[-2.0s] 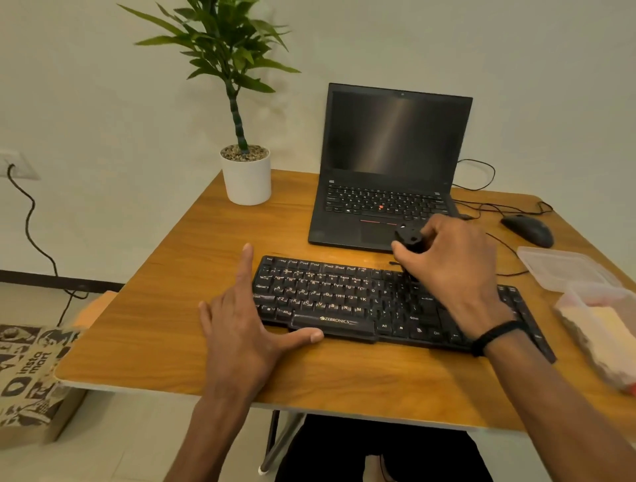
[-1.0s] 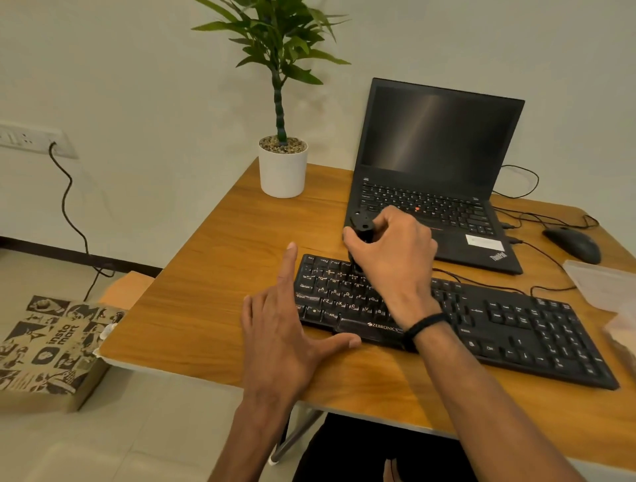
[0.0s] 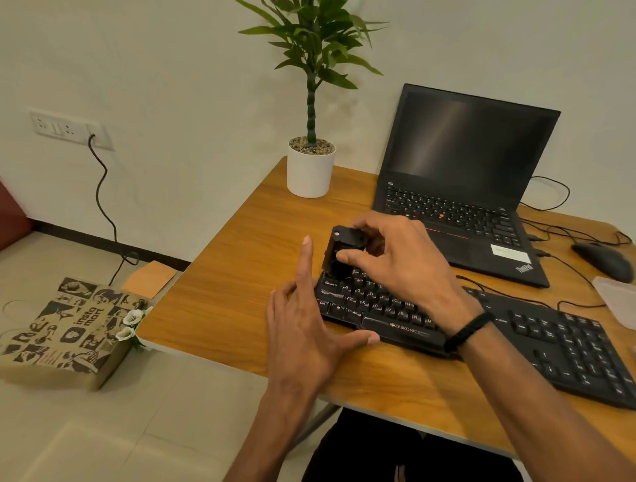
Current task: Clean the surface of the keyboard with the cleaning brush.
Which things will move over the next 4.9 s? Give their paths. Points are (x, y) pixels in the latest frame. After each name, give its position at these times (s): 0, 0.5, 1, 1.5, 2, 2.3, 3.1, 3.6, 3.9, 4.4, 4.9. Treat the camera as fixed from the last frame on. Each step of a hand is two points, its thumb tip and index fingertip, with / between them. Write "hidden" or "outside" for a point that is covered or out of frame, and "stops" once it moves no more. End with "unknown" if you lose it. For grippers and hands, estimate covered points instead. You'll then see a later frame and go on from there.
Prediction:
black cleaning brush: (342, 255) (344, 263) (361, 286) (401, 271) (414, 281) (424, 293) (454, 305) (366, 268) (350, 255) (467, 282) (467, 289)
right hand: (338, 252)/(345, 231) (341, 262)/(347, 238) (363, 273)/(369, 254) (394, 264)/(408, 241) (408, 274)/(420, 250) (426, 282)/(438, 265) (444, 302)/(448, 264) (357, 259)/(366, 239) (347, 248)/(355, 228) (458, 273)/(459, 242) (457, 277)/(463, 255)

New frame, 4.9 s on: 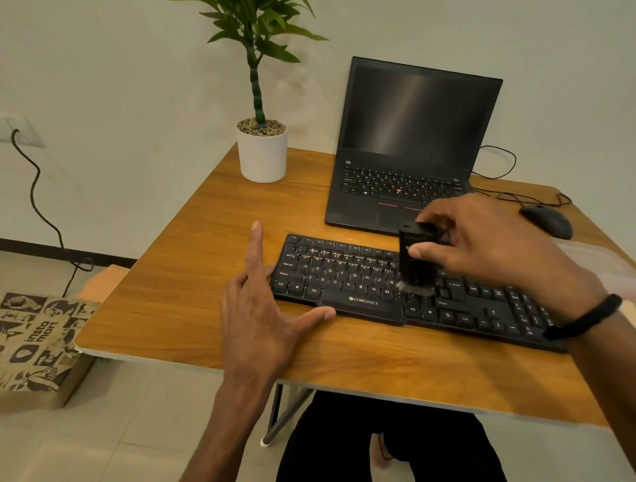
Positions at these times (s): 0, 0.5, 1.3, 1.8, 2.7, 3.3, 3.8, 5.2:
black cleaning brush: (418, 258) (418, 246) (371, 248) (371, 223) (340, 226) (337, 214) (316, 226) (292, 233)
right hand: (407, 248)/(413, 226) (404, 237)/(411, 211) (372, 237)/(379, 223) (367, 221)/(381, 205) (337, 217)/(349, 204) (327, 214)/(338, 194) (313, 225)/(322, 204) (286, 218)/(299, 208)

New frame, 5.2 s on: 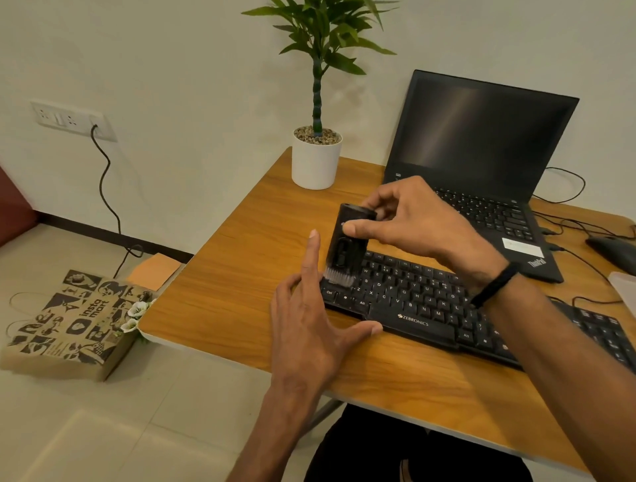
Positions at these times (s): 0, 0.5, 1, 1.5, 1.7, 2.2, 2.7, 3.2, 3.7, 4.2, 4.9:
black cleaning brush: (349, 244) (352, 223) (420, 244) (483, 250) (507, 266) (597, 274) (603, 289) (619, 336) (586, 339) (588, 338) outside
left hand: (387, 327)/(307, 230) (388, 328)/(306, 231) (389, 329)/(307, 231) (412, 338)/(345, 234) (496, 377)/(456, 290) (502, 372)/(476, 323) (495, 365)/(472, 321) (493, 365)/(469, 320) (493, 365)/(468, 319) stops
right hand: (345, 228)/(357, 220) (339, 209)/(362, 205) (414, 238)/(421, 220) (472, 245)/(480, 222) (496, 254)/(511, 239) (578, 259)/(613, 256) (596, 273)/(631, 271) (612, 311)/outside (578, 313)/(608, 311) (577, 317)/(609, 316) (619, 329)/outside

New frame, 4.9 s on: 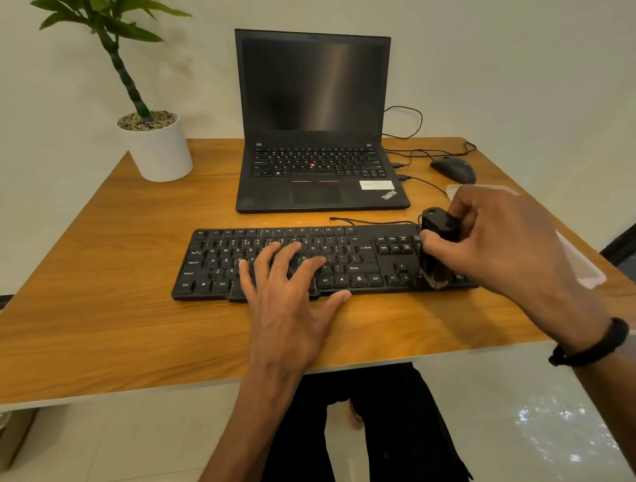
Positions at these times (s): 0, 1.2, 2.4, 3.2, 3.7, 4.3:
black cleaning brush: (436, 246) (340, 241) (356, 216) (301, 241) (279, 263) (254, 254)
left hand: (348, 295)/(322, 261) (350, 294)/(285, 212) (351, 289)/(279, 208) (312, 298)/(227, 225) (307, 296)/(218, 227) (304, 298)/(208, 227)
right hand: (417, 233)/(445, 225) (325, 229)/(347, 223) (349, 207)/(363, 186) (301, 229)/(311, 214) (272, 269)/(277, 247) (247, 255)/(252, 231)

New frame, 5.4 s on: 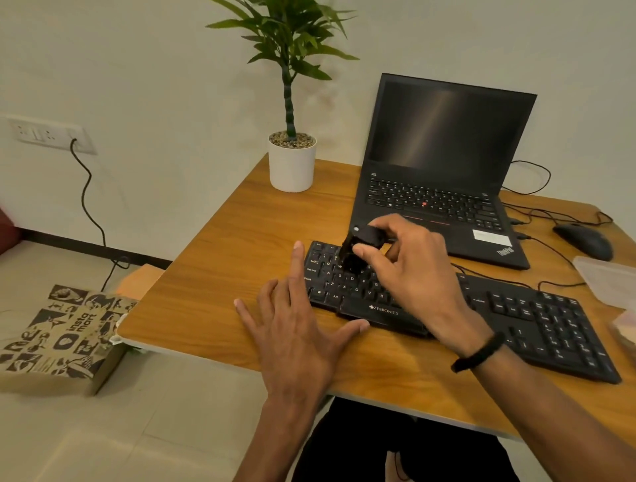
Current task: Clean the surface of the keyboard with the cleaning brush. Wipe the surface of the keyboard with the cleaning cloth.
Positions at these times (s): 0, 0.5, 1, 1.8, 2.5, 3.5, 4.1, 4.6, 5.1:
black cleaning brush: (359, 247) (350, 237) (328, 292) (514, 305) (497, 347) (239, 266) (237, 270) (252, 274) (252, 274)
left hand: (376, 320)/(287, 241) (374, 323)/(289, 242) (365, 314)/(277, 243) (506, 324)/(464, 291) (496, 350)/(475, 323) (235, 260)/(230, 253) (238, 269)/(227, 257) (489, 282)/(492, 272) outside
right hand: (356, 245)/(367, 226) (348, 238)/(359, 214) (329, 292)/(335, 266) (551, 314)/(529, 310) (496, 368)/(499, 342) (244, 278)/(244, 266) (268, 284)/(267, 278) (489, 280)/(484, 269) outside

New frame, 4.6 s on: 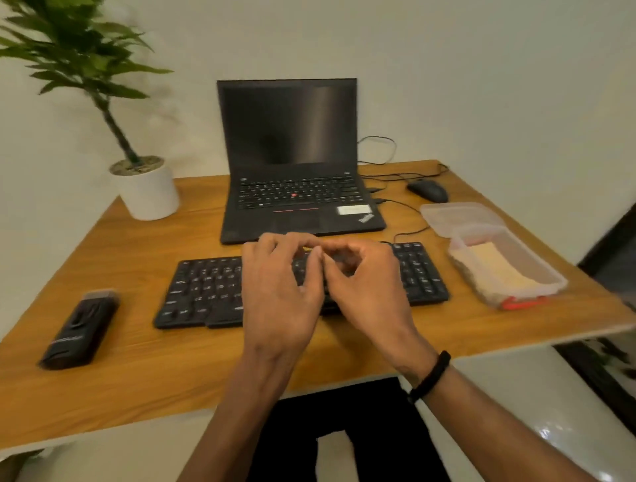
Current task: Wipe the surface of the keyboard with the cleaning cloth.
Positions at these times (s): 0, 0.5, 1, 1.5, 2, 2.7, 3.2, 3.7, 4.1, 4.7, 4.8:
beige cleaning cloth: (493, 268) (493, 268) (481, 256) (450, 214) (370, 263) (395, 276) (416, 259) (403, 235) (418, 265) (414, 230) (397, 239)
left hand: (317, 252)/(318, 243) (507, 278)/(493, 253) (508, 288)/(493, 272) (467, 196)/(469, 212) (368, 253)/(367, 246) (384, 270)/(381, 245) (392, 262)/(377, 265) (397, 304)/(395, 275) (396, 302)/(391, 274) (394, 303)/(388, 276) (394, 304)/(385, 277)
right hand: (317, 251)/(313, 242) (505, 263)/(519, 250) (495, 270)/(499, 261) (456, 211)/(457, 209) (385, 255)/(401, 232) (407, 276)/(410, 261) (417, 256)/(407, 232) (412, 245)/(394, 216) (430, 287)/(418, 261) (425, 244)/(411, 221) (406, 254)/(390, 225)

